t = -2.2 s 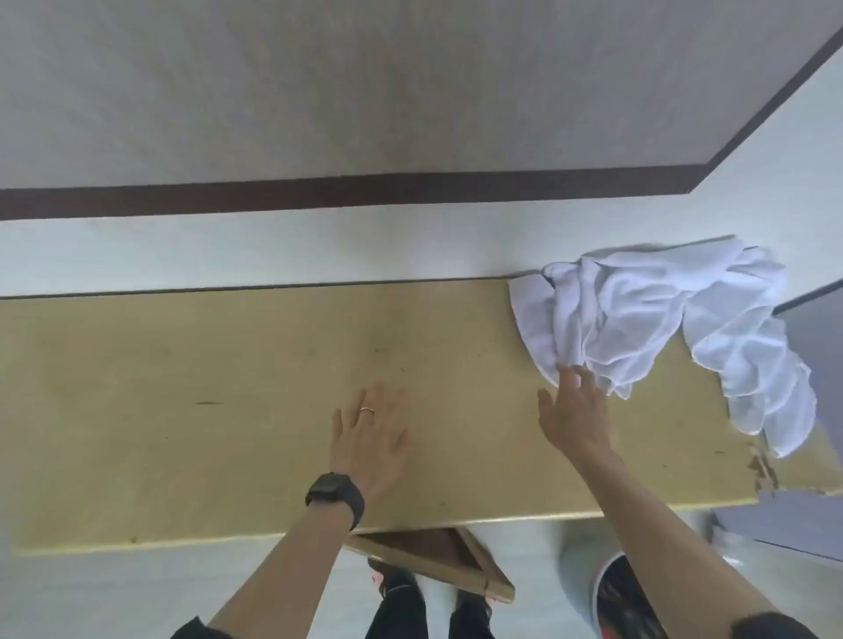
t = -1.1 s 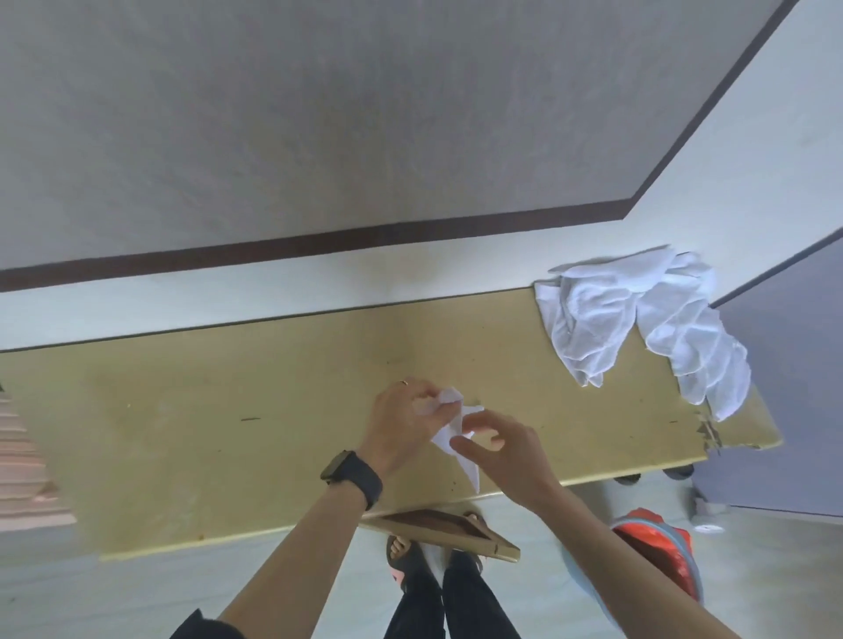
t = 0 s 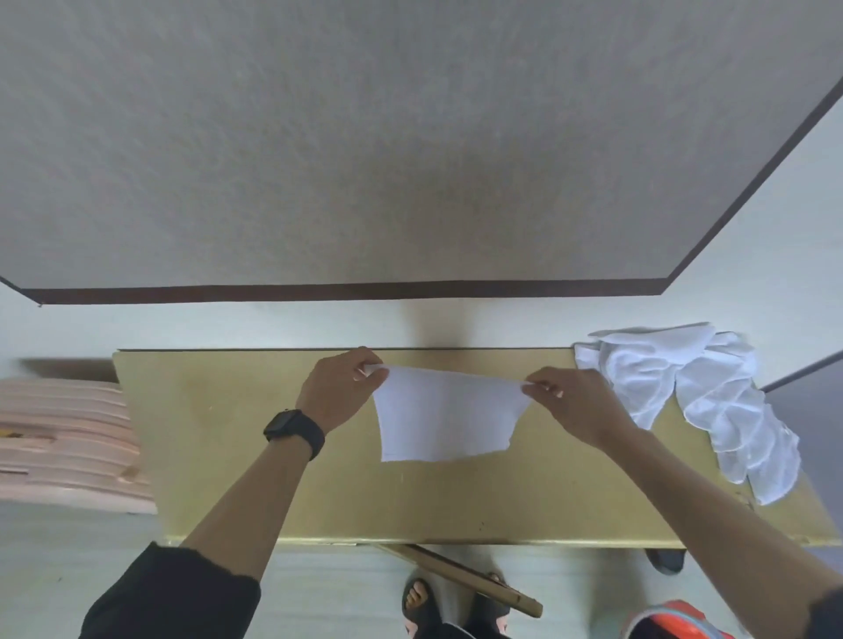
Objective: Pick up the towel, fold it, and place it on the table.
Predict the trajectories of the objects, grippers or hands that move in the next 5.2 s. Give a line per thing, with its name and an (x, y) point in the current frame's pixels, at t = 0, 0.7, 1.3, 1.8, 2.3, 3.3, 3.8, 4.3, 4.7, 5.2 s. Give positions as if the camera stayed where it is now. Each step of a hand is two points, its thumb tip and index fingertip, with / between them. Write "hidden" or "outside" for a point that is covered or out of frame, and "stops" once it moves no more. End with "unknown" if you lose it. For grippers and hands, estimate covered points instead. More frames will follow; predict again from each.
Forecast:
small white towel: (445, 415) (443, 418) (445, 476) (446, 466) (451, 466) (440, 458) (440, 452) (444, 478) (438, 467) (438, 454)
left hand: (383, 369)/(381, 373) (377, 480)/(381, 468) (386, 497)/(389, 495) (390, 435)/(394, 433) (396, 437)/(395, 439) (417, 500)/(406, 513) (416, 512)/(422, 480) (421, 519)/(429, 515) (429, 488)/(421, 497) (411, 432)/(413, 443)
right hand: (529, 385)/(526, 389) (522, 457)/(516, 454) (511, 499)/(509, 499) (503, 434)/(498, 432) (507, 433)/(504, 433) (428, 409)/(420, 399) (458, 541)/(468, 493) (474, 539)/(468, 525) (466, 515)/(467, 512) (464, 427)/(461, 435)

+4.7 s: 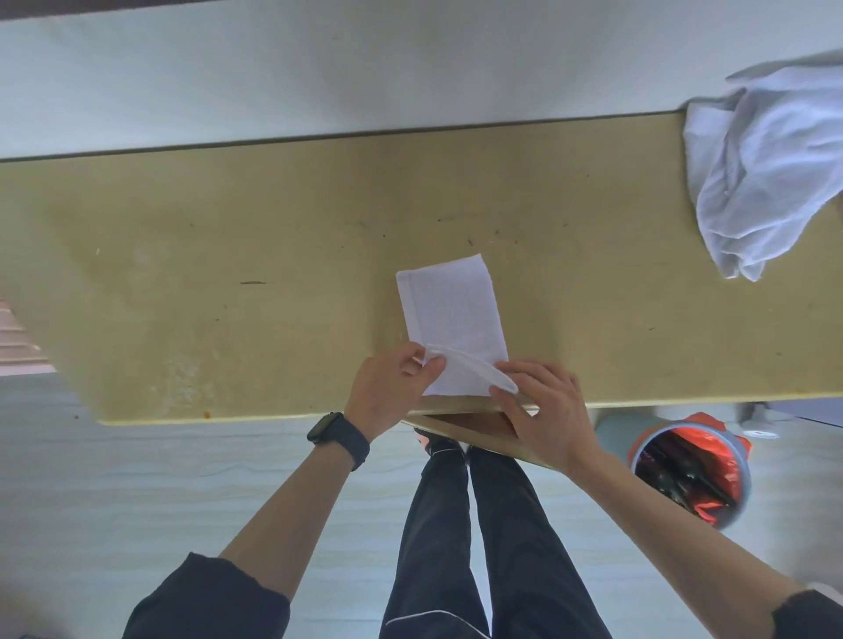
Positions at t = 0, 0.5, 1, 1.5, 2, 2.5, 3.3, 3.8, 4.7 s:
small white towel: (454, 327) (453, 308) (445, 306) (446, 304) (449, 315) (453, 353) (410, 314) outside hidden
left hand: (442, 355)/(430, 365) (410, 276)/(414, 290) (395, 277)/(398, 297) (399, 279)/(390, 291) (433, 327)/(416, 281) (422, 340)/(398, 345) (334, 302)/(342, 266) outside unknown
right hand: (496, 387)/(496, 380) (494, 264)/(488, 275) (482, 257)/(487, 274) (485, 255)/(501, 270) (470, 315)/(485, 269) (475, 333)/(501, 322) (459, 256)/(451, 238) outside unknown

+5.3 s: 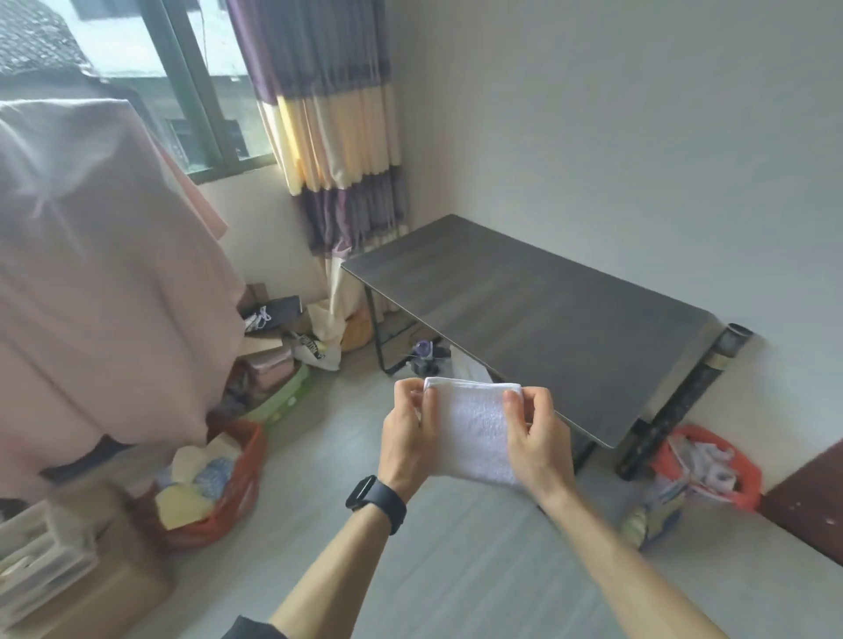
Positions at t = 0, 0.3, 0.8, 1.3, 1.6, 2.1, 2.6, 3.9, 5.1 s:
small white towel: (472, 430) (396, 345) (383, 270) (400, 233) (407, 230) (413, 249) (413, 254) (411, 238) hidden
left hand: (429, 389)/(428, 391) (367, 321)/(369, 328) (368, 254)/(368, 265) (393, 225)/(390, 234) (404, 229)/(401, 236) (413, 250)/(411, 253) (414, 253)/(417, 257) (432, 255)/(448, 248) outside
right hand: (512, 393)/(512, 409) (424, 314)/(424, 328) (407, 256)/(406, 266) (422, 229)/(420, 236) (428, 232)/(426, 238) (431, 257)/(428, 262) (432, 261)/(431, 263) (439, 252)/(450, 256) outside

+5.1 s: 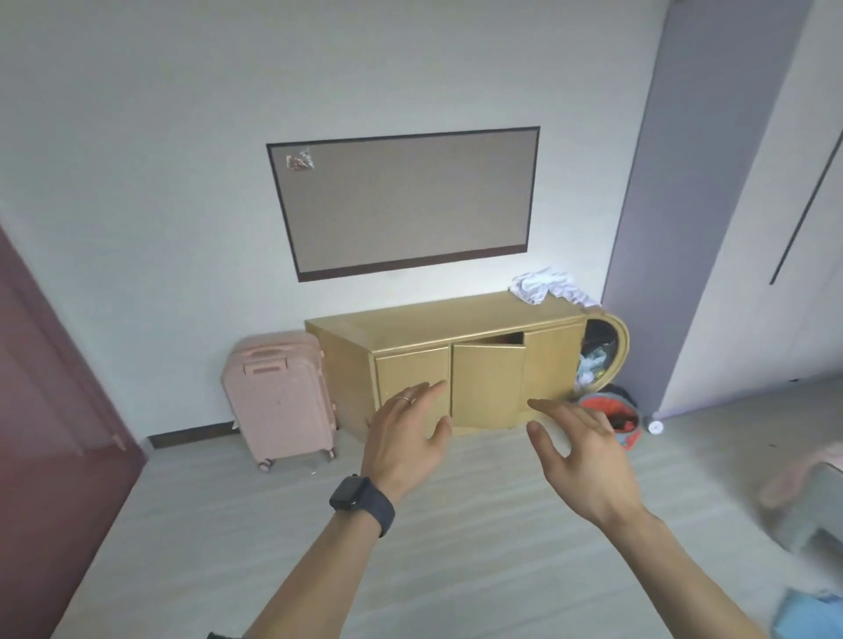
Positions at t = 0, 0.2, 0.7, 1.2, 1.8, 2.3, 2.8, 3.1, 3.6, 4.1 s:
small white towel: hidden hidden hidden hidden (526, 293) (526, 293) (526, 284) (527, 266) (506, 271) (486, 287)
left hand: (446, 414)/(445, 377) (469, 349)/(469, 324) (502, 287)/(501, 275) (501, 283)/(499, 277) (502, 286)/(499, 283) (504, 310)/(499, 306) (502, 309)/(498, 306) (516, 261)/(509, 251) (499, 259)/(494, 263) (464, 271)/(462, 274)
right hand: (534, 428)/(530, 406) (551, 355)/(546, 347) (553, 289)/(552, 284) (538, 281)/(536, 277) (532, 288)/(531, 289) (537, 306)/(532, 305) (532, 285)/(531, 286) (528, 252)/(525, 251) (518, 245)/(512, 245) (510, 266)/(506, 268)

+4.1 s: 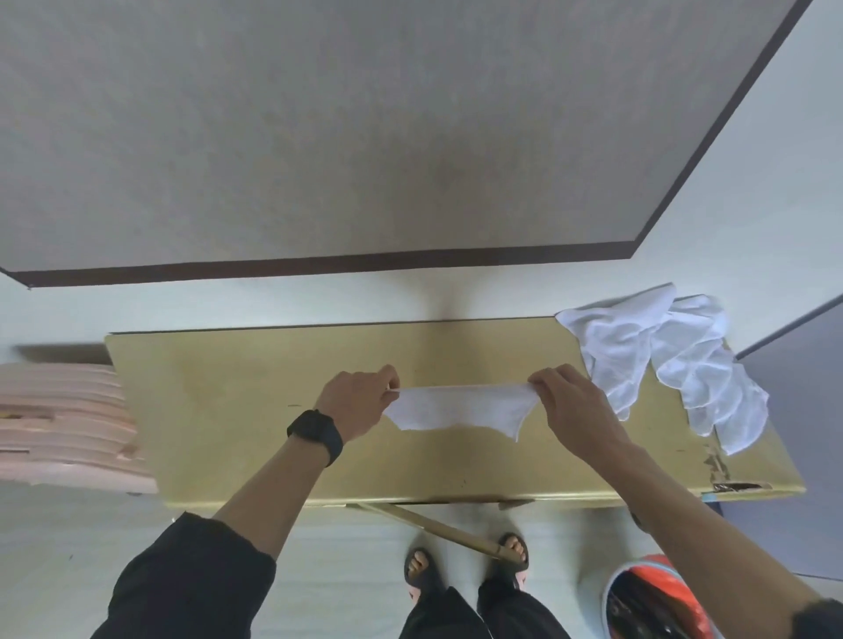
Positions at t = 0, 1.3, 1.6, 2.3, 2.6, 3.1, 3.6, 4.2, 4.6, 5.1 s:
small white towel: (462, 407) (437, 456) (436, 442) (439, 440) (437, 441) (436, 443) (401, 432) (406, 424) (407, 443) (401, 422)
left hand: (393, 383)/(388, 385) (369, 526)/(372, 515) (375, 441)/(379, 442) (378, 406)/(383, 405) (378, 404)/(383, 403) (377, 411)/(377, 413) (357, 466)/(359, 472) (381, 504)/(386, 472) (361, 506)/(387, 492) (377, 439)/(376, 439)
right hand: (545, 389)/(533, 384) (517, 503)/(514, 507) (496, 434)/(495, 438) (490, 402)/(484, 401) (491, 404)/(485, 402) (487, 402)/(489, 406) (399, 389)/(398, 365) (425, 500)/(423, 463) (438, 493)/(427, 482) (426, 450)/(419, 448)

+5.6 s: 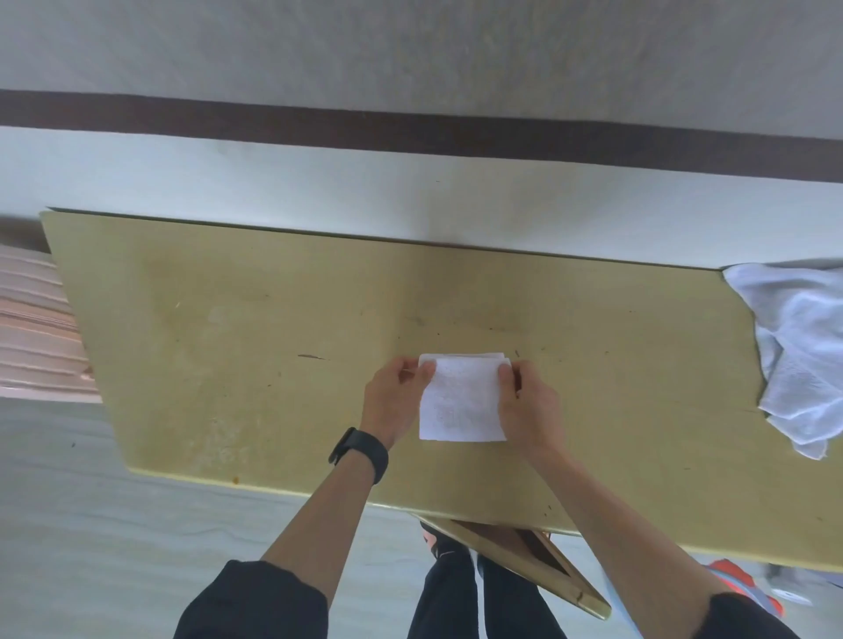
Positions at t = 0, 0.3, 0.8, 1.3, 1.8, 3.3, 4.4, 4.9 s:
left hand: (429, 359)/(424, 367) (426, 358)/(420, 364) (431, 354)/(419, 365) (452, 401)/(444, 359) (431, 384)/(402, 361) unknown
right hand: (509, 365)/(501, 381) (506, 361)/(505, 379) (506, 355)/(510, 375) (489, 398)/(499, 360) (498, 388)/(531, 364) unknown

